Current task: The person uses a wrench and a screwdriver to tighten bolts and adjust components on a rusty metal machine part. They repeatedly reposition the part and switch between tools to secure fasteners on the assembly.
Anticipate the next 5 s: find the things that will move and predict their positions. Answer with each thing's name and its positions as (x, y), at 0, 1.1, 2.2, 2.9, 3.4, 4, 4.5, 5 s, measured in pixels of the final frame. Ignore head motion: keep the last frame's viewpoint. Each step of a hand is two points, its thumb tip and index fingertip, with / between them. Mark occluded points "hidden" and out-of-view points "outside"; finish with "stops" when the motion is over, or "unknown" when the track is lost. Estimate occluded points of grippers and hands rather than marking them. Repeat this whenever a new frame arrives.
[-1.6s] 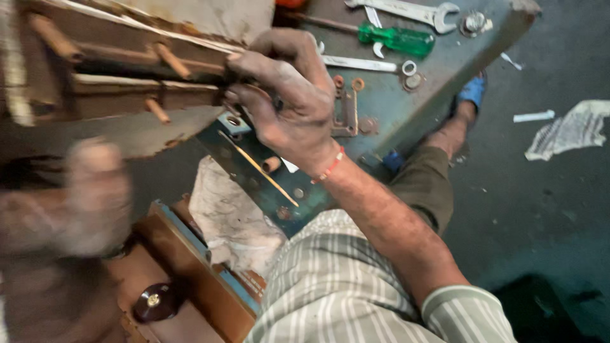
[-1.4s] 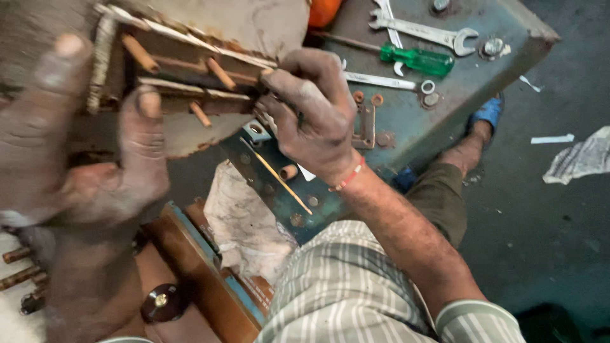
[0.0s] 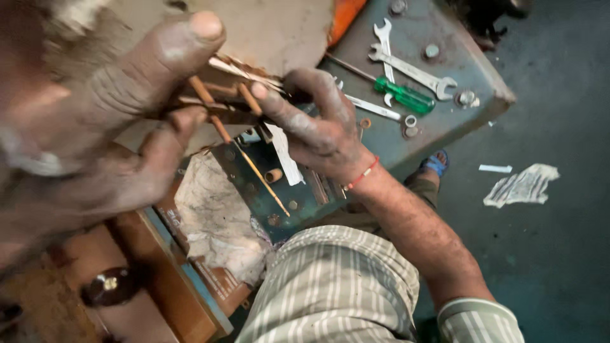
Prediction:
rusty metal machine part with studs: (214, 86) (167, 102) (201, 69) hidden hidden hidden (200, 119) (172, 118)
U-shaped metal clamp plate: (317, 186) (317, 186) (345, 151) (225, 161) (251, 162) (196, 180) (141, 158) (205, 144)
left hand: (151, 102)/(178, 76) (187, 170)/(184, 138) (170, 155)/(162, 125) (176, 155)/(167, 125) (176, 147)/(169, 118) (179, 136)/(178, 106) (185, 126)/(204, 99) (188, 125)/(120, 112)

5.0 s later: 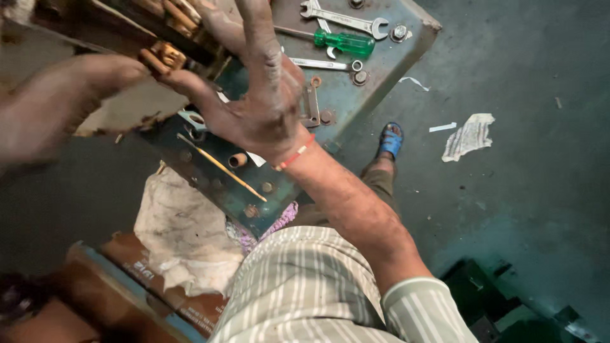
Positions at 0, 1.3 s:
rusty metal machine part with studs: (124, 48) (94, 110)
U-shaped metal plate with holes: (311, 107) (277, 108)
left hand: (142, 85)/(52, 47) (146, 120)/(2, 169)
right hand: (173, 74)/outside (273, 132)/(258, 108)

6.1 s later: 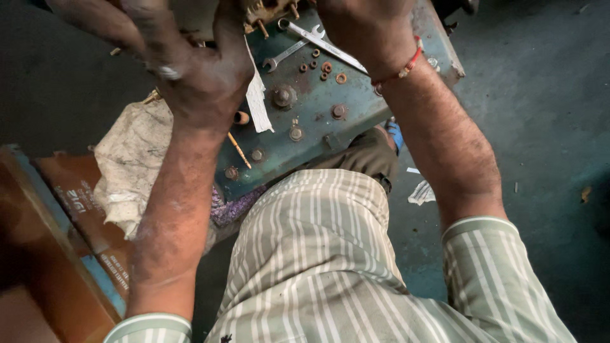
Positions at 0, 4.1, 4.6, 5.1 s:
rusty metal machine part with studs: (257, 11) hidden hidden (261, 40)
copper washer: (341, 78) (311, 64) (305, 61) hidden

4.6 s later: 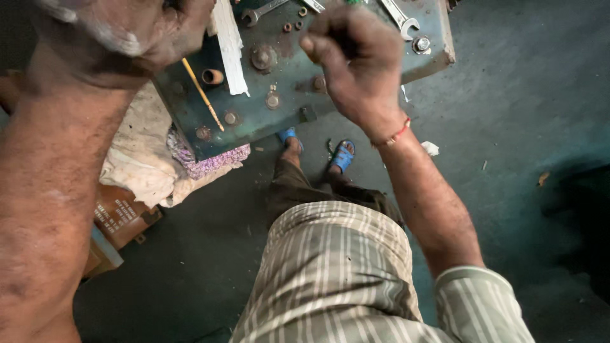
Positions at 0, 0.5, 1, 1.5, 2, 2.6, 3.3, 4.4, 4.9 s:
reddish copper washer: (310, 28) (310, 28) (310, 28) (310, 28) (310, 28) (282, 9) outside hidden hidden
right hand: (315, 33)/(320, 35) outside outside outside (318, 48)/(322, 30) (301, 41)/(307, 29) outside outside (357, 76)/(363, 63)

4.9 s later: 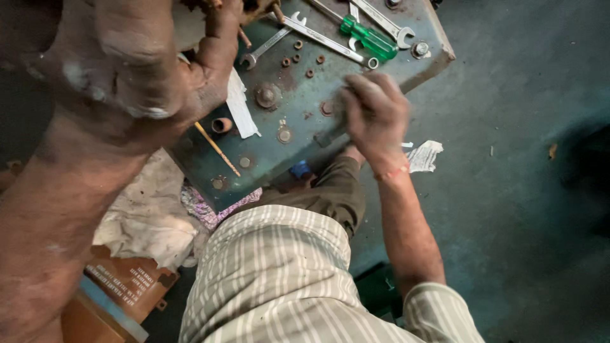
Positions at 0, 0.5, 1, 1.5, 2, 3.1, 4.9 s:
rusty metal machine part with studs: (243, 10) outside outside outside outside outside (183, 3)
small metal nut: (320, 59) (309, 52) (294, 42) outside outside outside hidden
small metal nut: (298, 45) (298, 45) hidden hidden hidden hidden (262, 63)
left hand: (184, 26)/outside (170, 27)/outside (170, 34)/outside (196, 69)/outside (184, 60)/outside (176, 39)/outside (149, 20)/outside
right hand: (346, 90)/(349, 76) (299, 70)/(296, 49) (296, 54)/(294, 37) (239, 10)/outside (231, 5)/outside outside (259, 71)/(258, 59)

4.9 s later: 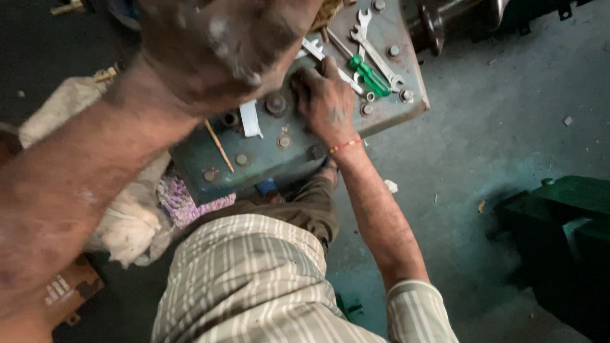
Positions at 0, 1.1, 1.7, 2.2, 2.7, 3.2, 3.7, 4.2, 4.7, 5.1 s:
rusty metal machine part with studs: (324, 14) outside outside outside outside outside outside outside outside outside
small metal nut: (297, 76) (319, 28) (315, 29) (318, 27) (314, 31) (311, 29) hidden hidden hidden hidden
left hand: (276, 13)/outside (284, 31)/outside (283, 31)/outside (290, 43)/outside (290, 36)/outside (290, 38)/outside (285, 32)/outside (293, 40)/outside (279, 38)/outside (285, 28)/outside
right hand: (293, 81)/(296, 72) (302, 33)/(326, 15) (303, 30)/(327, 15) (304, 29)/(335, 12) (298, 32)/(320, 16) (298, 29)/(319, 16) (290, 31)/(326, 29) (298, 41)/(323, 27) (306, 31)/(336, 25) (315, 7)/(331, 30)

